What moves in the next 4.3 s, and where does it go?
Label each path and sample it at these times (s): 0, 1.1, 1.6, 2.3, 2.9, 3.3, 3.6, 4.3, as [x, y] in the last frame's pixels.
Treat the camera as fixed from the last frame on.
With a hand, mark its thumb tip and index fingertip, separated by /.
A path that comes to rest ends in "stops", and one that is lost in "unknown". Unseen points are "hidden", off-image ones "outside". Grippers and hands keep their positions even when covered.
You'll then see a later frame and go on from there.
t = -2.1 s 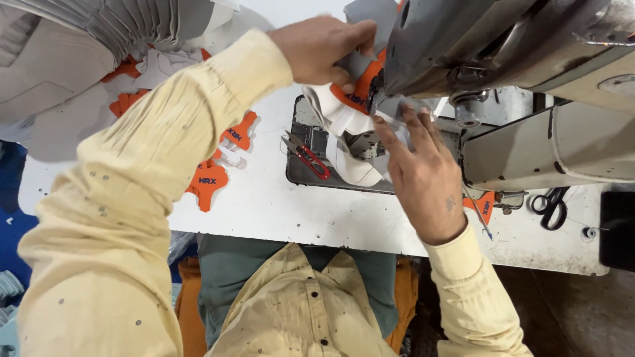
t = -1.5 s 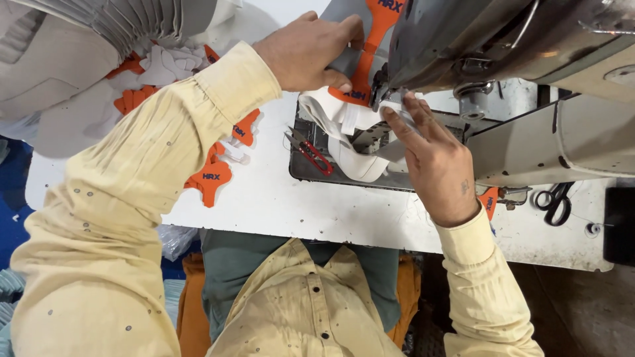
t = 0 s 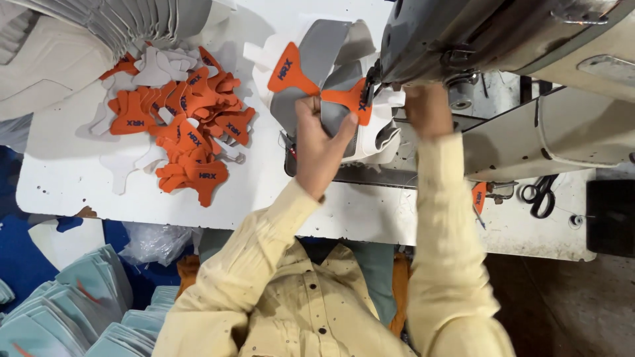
grey and white shoe upper with orange patch: [303, 64] [288, 79] [279, 69] hidden hidden hidden hidden hidden
red thread snips: [291, 149] [303, 133] [305, 181] [446, 151] [439, 166] stops
left hand: [355, 116]/[329, 104] [279, 117]/[268, 105] [269, 120]/[259, 101] [296, 181]/[291, 170] [359, 108]/[360, 102] [357, 93]/[359, 84] [354, 83]/[355, 76] [322, 85]/[325, 70]
right hand: [412, 83]/[409, 67] [315, 136]/[302, 144] [314, 179]/[310, 195] [445, 164]/[452, 152] [363, 166]/[369, 150] [369, 155]/[371, 131] [380, 143]/[378, 118] [385, 138]/[383, 114]

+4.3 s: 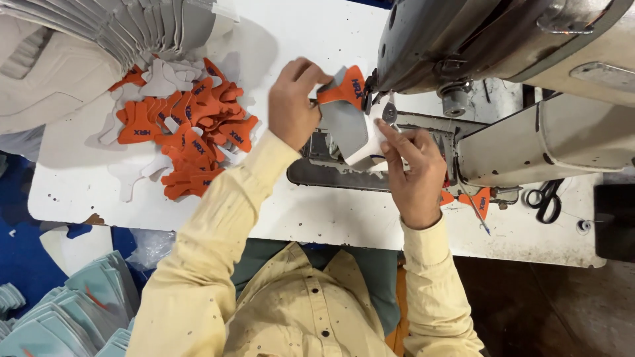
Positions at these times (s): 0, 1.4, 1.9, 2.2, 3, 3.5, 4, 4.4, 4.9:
grey and white shoe upper with orange patch: [357, 117] [372, 111] [372, 102] [373, 97] [363, 106] stops
grey and white shoe upper: [58, 75] [58, 75] [58, 75] [58, 75] [43, 88] [53, 99] [77, 173] [328, 175] [331, 160]
black scissors: [546, 197] [546, 197] [546, 197] [546, 197] [548, 195] [566, 256] [417, 176] [406, 190] [406, 190]
left hand: [322, 94]/[325, 79] [366, 150]/[365, 119] [343, 127]/[353, 109] [347, 117]/[351, 104] [30, 144]/outside outside [24, 234]/[5, 227] [262, 156]/[238, 136] [347, 205]/[339, 175]
right hand: [384, 144]/[382, 121] [401, 96]/[397, 97] [415, 131]/[402, 120] [590, 194]/outside [547, 214]/[558, 216] [541, 253]/[535, 253] [411, 187]/[418, 190] [385, 227]/[390, 212] [379, 217]/[382, 197]

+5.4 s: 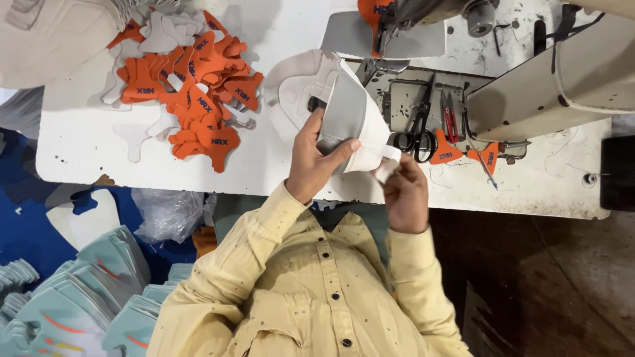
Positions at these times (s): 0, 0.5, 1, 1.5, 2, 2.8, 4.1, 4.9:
orange HRX patch: [218, 145] [218, 145] [218, 145] [218, 145] [218, 145] [218, 145] [311, 159] [355, 143]
left hand: [358, 142]/[348, 117] [366, 145]/[354, 121] [363, 177]/[352, 136] [361, 149]/[345, 149] [359, 150]/[340, 146] [360, 150]/[336, 149] [308, 158]/[300, 133] [353, 145]/[352, 128]
right hand: [395, 173]/[394, 154] [405, 152]/[388, 136] [387, 145]/[382, 134] [373, 156]/[375, 138] [384, 159]/[378, 139] [377, 155]/[377, 140] [371, 142]/[375, 130] [371, 146]/[374, 129]

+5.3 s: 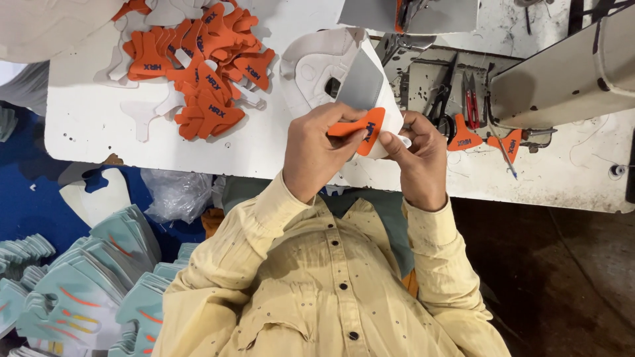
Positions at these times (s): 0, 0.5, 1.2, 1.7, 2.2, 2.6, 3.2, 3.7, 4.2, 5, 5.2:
grey and white shoe upper with orange patch: [402, 14] [402, 14] [402, 14] [402, 14] [402, 14] [402, 14] [402, 14] [402, 14] [402, 14] outside outside
grey and white shoe upper: [355, 84] [344, 90] [357, 104] [353, 99] [351, 106] [369, 159] [378, 119] [390, 64] [390, 56] [390, 47] [390, 43]
orange HRX patch: [363, 130] [359, 136] [381, 144] [367, 140] [350, 151] [352, 182] [371, 127] [386, 72] [385, 62] [381, 53] [379, 42]
left hand: [362, 131]/[358, 114] [354, 139]/[337, 115] [357, 153]/[356, 126] [366, 153]/[347, 129] [351, 150]/[328, 140] [356, 187]/[348, 148] [369, 135]/[365, 81] [385, 79]/[379, 13] [384, 62]/outside [372, 40]/outside [374, 29]/outside
right hand: [382, 133]/[385, 119] [370, 140]/[379, 123] [392, 141]/[396, 128] [378, 146]/[387, 134] [392, 155]/[384, 145] [399, 192]/[364, 163] [407, 162]/[381, 109] [440, 94]/[404, 52] [435, 87]/[410, 39] [427, 89]/[412, 55] [414, 92]/[406, 53]

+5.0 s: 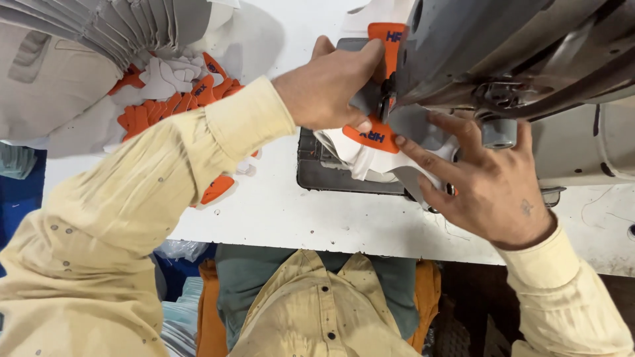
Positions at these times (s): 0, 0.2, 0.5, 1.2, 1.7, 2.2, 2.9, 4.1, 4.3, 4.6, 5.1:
grey and white shoe upper with orange patch: [379, 42] [382, 23] [393, 10] [378, 12] [361, 33] [292, 90] [292, 90] hidden hidden hidden hidden
grey and white shoe upper: [382, 131] [382, 127] [378, 120] [364, 113] [359, 119] [367, 129] [376, 115] [376, 115] [374, 108] [375, 117] [373, 116]
orange HRX patch: [374, 133] [371, 122] [369, 112] [363, 92] [361, 101] [368, 127] [369, 92] [369, 92] [368, 84] [370, 90] [364, 74]
black scissors: [439, 165] [439, 165] [439, 165] [439, 165] [439, 165] [439, 165] [444, 151] [319, 167] [336, 181] stops
left hand: [363, 125]/[371, 70] [364, 115]/[391, 58] [364, 97]/[412, 61] [353, 95]/[361, 45] [356, 115]/[345, 66] [369, 143]/[342, 120] [337, 171]/[319, 154] [299, 85]/[263, 34] [336, 93]/[344, 104] [372, 111]/[375, 100] [372, 92]/[370, 83]
right hand: [422, 177]/[404, 147] [408, 181]/[397, 145] [389, 176]/[382, 137] [425, 137]/[399, 110] [441, 128]/[411, 105] [406, 72]/[392, 60] [427, 179]/[452, 162] [322, 201]/[327, 177] [375, 194]/[384, 177] [370, 178]/[377, 155] [400, 158]/[396, 128]

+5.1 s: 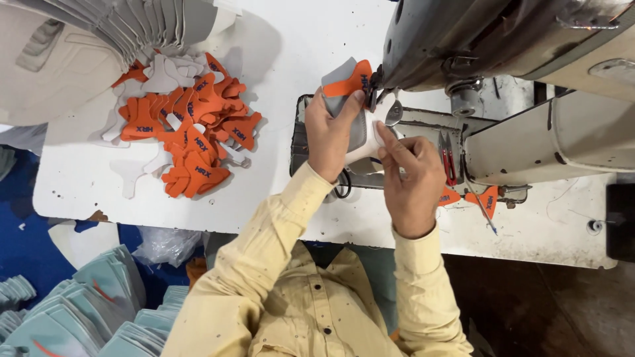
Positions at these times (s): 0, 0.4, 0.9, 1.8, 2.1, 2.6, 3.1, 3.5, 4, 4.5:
grey and white shoe upper: [361, 117] [361, 119] [361, 123] [370, 132] [371, 125] [375, 108] [382, 101] [374, 86] stops
grey and white shoe upper: [58, 67] [58, 67] [58, 67] [58, 67] [58, 67] [58, 67] [58, 67] [58, 67] [30, 138] [340, 161]
orange HRX patch: [354, 81] [353, 81] [346, 98] [362, 126] [368, 117] [368, 97] [373, 82] stops
left hand: [361, 94]/[360, 88] [352, 96]/[352, 94] [327, 101]/[326, 95] [370, 169]/[367, 136] [375, 154]/[370, 123] [354, 128]/[357, 107] [360, 120]/[359, 107] [134, 94]/[73, 85] outside [325, 198]/[308, 173]
right hand: [384, 151]/[381, 123] [388, 148]/[382, 123] [382, 153]/[391, 122] [411, 113]/[395, 107] [409, 98]/[397, 94] [410, 117]/[407, 110] [587, 188]/outside [522, 235]/[519, 228] [370, 228]/[359, 222] [370, 217]/[383, 196]

